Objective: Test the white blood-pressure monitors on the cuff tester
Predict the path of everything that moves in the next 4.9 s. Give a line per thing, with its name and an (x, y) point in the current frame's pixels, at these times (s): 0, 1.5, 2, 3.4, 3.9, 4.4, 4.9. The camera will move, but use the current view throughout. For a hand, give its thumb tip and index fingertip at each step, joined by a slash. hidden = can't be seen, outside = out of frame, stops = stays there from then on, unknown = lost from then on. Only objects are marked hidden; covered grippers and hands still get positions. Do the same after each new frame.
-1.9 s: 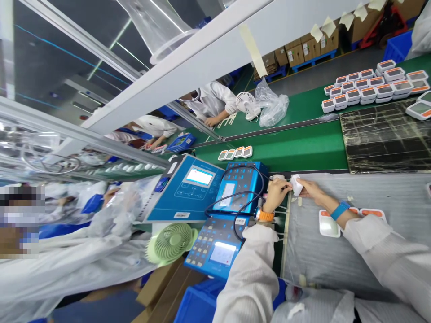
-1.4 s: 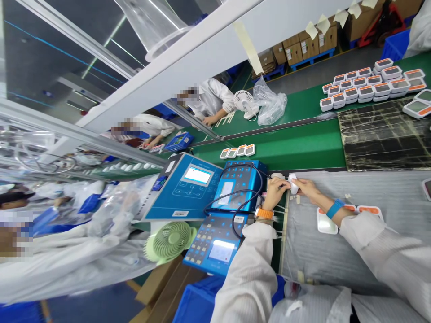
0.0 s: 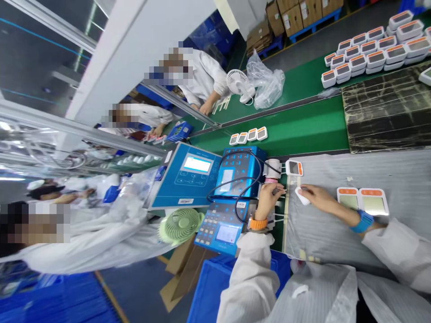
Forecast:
white blood-pressure monitor: (302, 195) (292, 193) (292, 192) stops
white blood-pressure monitor: (348, 198) (348, 198) (348, 198) (347, 195) (289, 215) (285, 218) (284, 217)
left hand: (284, 191)/(284, 191) (288, 194)/(287, 197) (287, 196)/(287, 198) (280, 217)/(284, 217) (283, 213)/(285, 215) (285, 213)/(286, 217) (286, 224)/(286, 223)
right hand: (297, 193)/(298, 191) (291, 184)/(286, 191) (290, 185)/(287, 192) (348, 205)/(345, 193) (292, 208)/(287, 210) (285, 212)/(285, 213) (286, 211)/(285, 213)

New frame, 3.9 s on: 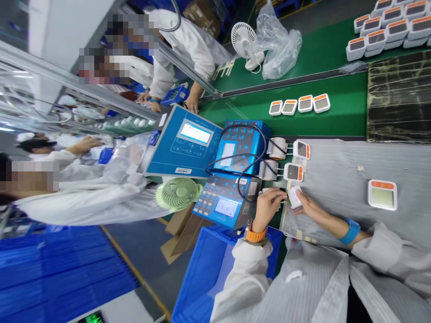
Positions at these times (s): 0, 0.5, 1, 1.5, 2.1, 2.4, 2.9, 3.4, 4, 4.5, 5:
white blood-pressure monitor: (275, 108) (275, 108) (275, 108) (275, 108) (275, 108) (275, 108) (275, 108) (275, 108) (325, 96) (348, 150) (345, 162)
white blood-pressure monitor: (290, 107) (290, 107) (290, 107) (290, 107) (290, 107) (290, 107) (290, 107) (290, 107) (343, 97) (371, 154) (369, 163)
white blood-pressure monitor: (305, 104) (305, 104) (305, 104) (305, 104) (305, 104) (305, 104) (338, 93) (337, 183) stops
white blood-pressure monitor: (321, 103) (321, 103) (321, 103) (321, 103) (321, 103) (321, 103) (359, 90) (363, 184) (359, 188) (364, 188) (364, 188)
left hand: (285, 194)/(287, 196) (287, 194)/(287, 198) (286, 205)/(286, 204) (286, 202)/(287, 203) (287, 203)/(287, 205) (289, 208)/(287, 191) (282, 207)/(286, 187) (289, 205)/(285, 178) (337, 115)/(343, 96) (367, 168)/(371, 146) outside
right hand: (295, 191)/(288, 192) (287, 193)/(286, 194) (289, 192)/(287, 194) (292, 191)/(288, 199) (287, 196)/(289, 189) (286, 202)/(292, 190) (332, 109)/(333, 96) (334, 199)/(330, 182) (327, 203)/(327, 181) (365, 208)/(358, 189) outside

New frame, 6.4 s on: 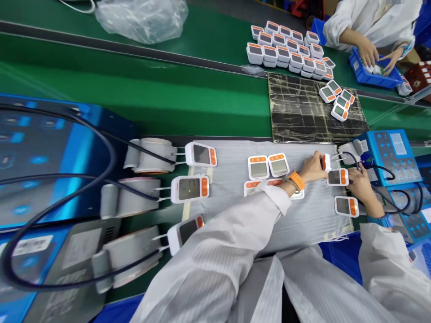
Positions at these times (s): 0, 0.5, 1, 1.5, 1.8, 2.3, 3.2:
white blood-pressure monitor: (325, 162) (325, 166) (339, 176) (341, 201) (342, 208) (336, 208) (334, 207)
white blood-pressure monitor: (337, 177) (337, 177) (344, 177) (348, 204) (349, 207) (343, 207) (344, 207)
left hand: (327, 176)/(324, 159) (326, 178)/(325, 160) (338, 185)/(338, 172) (342, 214)/(350, 191) (346, 219)/(355, 200) (344, 219)/(350, 200) (341, 215)/(343, 199)
right hand: (346, 180)/(341, 180) (346, 180)/(341, 179) (343, 178)/(339, 180) (354, 209)/(346, 204) (352, 202)/(345, 204) (355, 207)/(350, 196) (347, 205)/(352, 196)

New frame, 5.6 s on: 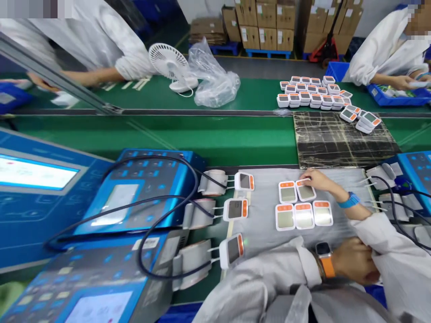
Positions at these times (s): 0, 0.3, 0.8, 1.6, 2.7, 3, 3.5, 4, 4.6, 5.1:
white blood-pressure monitor: (323, 213) (323, 213) (323, 213) (323, 213) (323, 213) (323, 213) (326, 217) (347, 205) (364, 202) (361, 204)
white blood-pressure monitor: (306, 189) (310, 188) (317, 185) (345, 180) (349, 179) (348, 179) (357, 180) stops
right hand: (302, 181)/(301, 180) (307, 176)/(306, 181) (364, 187)/(355, 185) (355, 179)/(347, 178) (358, 184)/(352, 185) (358, 183)/(350, 184) (370, 184)/(367, 176) (363, 190)/(360, 188) (374, 206)/(367, 198) (373, 202)/(364, 203)

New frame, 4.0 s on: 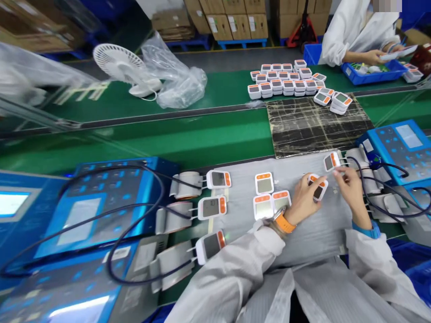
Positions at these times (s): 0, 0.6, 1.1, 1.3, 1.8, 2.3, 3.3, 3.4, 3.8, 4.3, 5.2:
white blood-pressure monitor: (318, 188) (338, 183) (337, 185) (339, 185) (341, 184) (340, 186) (346, 184) stops
white blood-pressure monitor: (281, 202) (281, 202) (281, 202) (281, 202) (281, 202) (281, 202) (313, 213) (321, 212) (345, 206) (348, 208) (352, 208)
left hand: (318, 202)/(326, 176) (339, 195)/(337, 174) (342, 197)/(337, 176) (344, 197)/(338, 175) (347, 197)/(339, 174) (347, 196)/(340, 174) (308, 219)/(319, 198) (320, 224)/(326, 197) (346, 220)/(345, 197) (350, 221)/(346, 199) (354, 222)/(351, 198)
right hand: (334, 172)/(334, 169) (349, 185)/(343, 178) (348, 181)/(341, 183) (348, 181)/(342, 182) (349, 188)/(343, 188) (348, 188)/(342, 190) (312, 202)/(309, 197) (322, 202)/(317, 199) (366, 213)/(357, 205) (358, 204)/(352, 204) (361, 212)/(353, 214)

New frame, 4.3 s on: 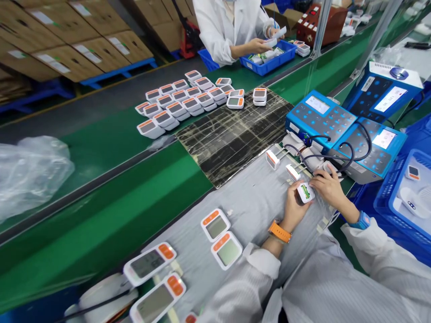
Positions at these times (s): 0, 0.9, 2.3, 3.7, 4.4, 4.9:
white blood-pressure monitor: (150, 263) (150, 263) (150, 263) (164, 289) (172, 288) (187, 291)
white blood-pressure monitor: (158, 301) (158, 301) (158, 301) (158, 301) (158, 301) (190, 269)
left hand: (313, 202)/(301, 185) (316, 201)/(303, 182) (294, 235)/(285, 222) unknown
right hand: (311, 183)/(308, 185) (317, 188)/(313, 193) (293, 180)/(299, 166) (177, 298)/(158, 282) (187, 290)/(152, 289) (195, 278)/(190, 264)

